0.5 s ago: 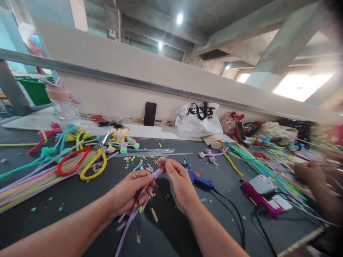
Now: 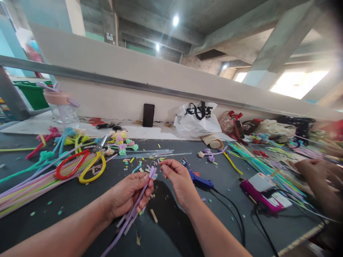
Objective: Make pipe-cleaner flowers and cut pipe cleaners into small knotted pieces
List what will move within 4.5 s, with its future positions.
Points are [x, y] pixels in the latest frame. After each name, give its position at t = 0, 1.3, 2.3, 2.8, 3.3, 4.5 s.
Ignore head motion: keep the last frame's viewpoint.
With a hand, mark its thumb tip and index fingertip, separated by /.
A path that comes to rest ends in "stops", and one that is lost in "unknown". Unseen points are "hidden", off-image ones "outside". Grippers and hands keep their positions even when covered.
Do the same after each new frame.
left hand: [151, 176]/[151, 185] [148, 173]/[149, 174] [149, 173]/[152, 174] [150, 175]/[153, 180] [154, 179]/[157, 186] [153, 179]/[150, 184]
right hand: [162, 166]/[160, 165] [160, 170]/[158, 161] [161, 172]/[161, 158] [163, 169]/[162, 159] [156, 176]/[153, 170] [168, 174]/[161, 159]

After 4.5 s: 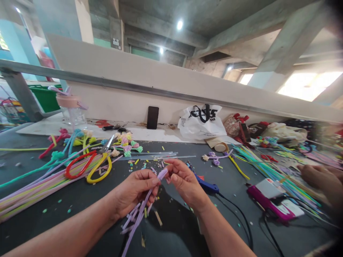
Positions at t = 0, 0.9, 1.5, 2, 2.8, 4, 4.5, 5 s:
long purple pipe cleaner with folded tip: [146, 201] [153, 199] [150, 197] [156, 195] [163, 196] [160, 187] [162, 188] [163, 190]
blue hot glue gun: [204, 184] [204, 184] [204, 184] [204, 184] [204, 184] [195, 223] [196, 225] [195, 226]
left hand: [159, 181]/[156, 187] [159, 176]/[154, 182] [157, 172]/[155, 180] [164, 195]/[157, 198] [158, 198]/[160, 203] [159, 187]/[158, 193] [162, 188]/[159, 194] [162, 190]/[160, 195]
right hand: [174, 177]/[166, 162] [158, 193]/[158, 195] [147, 209]/[143, 220] [168, 170]/[164, 174] [202, 167]/[195, 161] [191, 221]/[193, 219] [193, 221]/[195, 223] [192, 223]/[194, 223]

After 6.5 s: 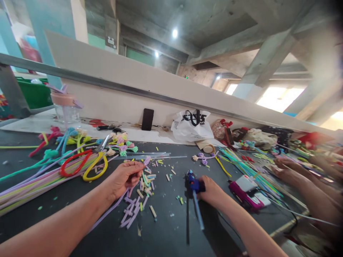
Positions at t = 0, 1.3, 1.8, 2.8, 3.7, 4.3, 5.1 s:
long purple pipe cleaner with folded tip: [131, 184] [140, 180] [139, 180] [141, 185] stops
blue hot glue gun: [193, 184] [201, 191] stops
left hand: [144, 166]/[142, 170] [149, 170]/[145, 176] [149, 171]/[146, 177] [152, 175]/[149, 180] [154, 177]/[149, 180] [154, 179]/[150, 180] [156, 181]/[151, 180]
right hand: [200, 194]/[199, 186] [162, 170]/[163, 171] [162, 167]/[163, 170] [160, 172]/[161, 174] [161, 170]/[160, 169] [157, 177]/[155, 173] [157, 176]/[156, 177]

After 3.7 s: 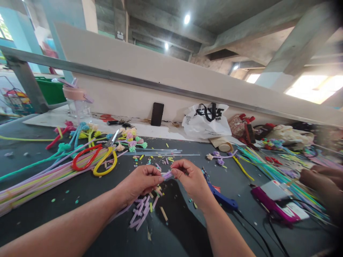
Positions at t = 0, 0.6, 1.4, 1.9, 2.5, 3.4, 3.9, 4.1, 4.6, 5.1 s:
left hand: [165, 177]/[160, 180] [165, 179]/[160, 180] [168, 182]/[161, 180] [167, 178]/[161, 181] [164, 176]/[160, 180] [162, 178]/[158, 181] [164, 180]/[161, 187] [165, 186]/[163, 184] [165, 182]/[161, 185] [166, 181]/[162, 185]
right hand: [172, 170]/[172, 169] [169, 178]/[166, 173] [168, 177]/[168, 178] [168, 177]/[167, 179] [171, 174]/[167, 174] [175, 169]/[168, 167] [172, 174]/[168, 174] stops

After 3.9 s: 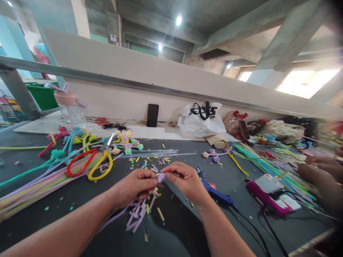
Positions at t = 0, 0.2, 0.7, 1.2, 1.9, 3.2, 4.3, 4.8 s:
long purple pipe cleaner with folded tip: [147, 188] [147, 188] [147, 189] [148, 189] [148, 188] [145, 197] [154, 197] [154, 199]
left hand: [159, 181]/[156, 187] [160, 186]/[158, 185] [160, 183]/[156, 186] [161, 182]/[157, 186] [160, 179]/[157, 180] [158, 173]/[157, 180] [156, 167]/[155, 166] [158, 169]/[158, 168]
right hand: [166, 174]/[162, 174] [166, 173]/[163, 174] [166, 174]/[162, 175] [166, 175]/[161, 176] [166, 175]/[163, 179] [160, 177]/[158, 175] [159, 176]/[162, 181] [158, 177]/[159, 181]

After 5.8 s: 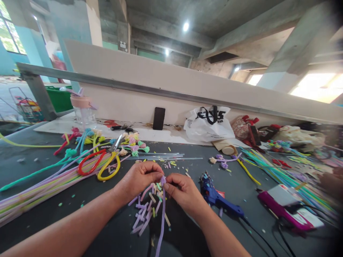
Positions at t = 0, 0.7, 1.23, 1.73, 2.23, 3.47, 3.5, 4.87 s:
long purple pipe cleaner with folded tip: [163, 208] [161, 202] [161, 203] [160, 203] [161, 202] [149, 200] stops
blue hot glue gun: [219, 200] [219, 200] [219, 200] [219, 200] [219, 200] [212, 198] [213, 198] [197, 212]
left hand: [163, 175]/[163, 178] [167, 178]/[164, 182] [165, 178]/[167, 181] [166, 176]/[165, 181] [171, 182]/[170, 183] [164, 183]/[160, 187] [164, 183]/[160, 187] [161, 183]/[159, 186]
right hand: [163, 186]/[166, 193] [167, 179]/[169, 186] [167, 178]/[169, 185] [167, 178]/[169, 187] [168, 177]/[169, 181] [229, 203]/[220, 187] [231, 209]/[221, 190] [185, 208]/[188, 219]

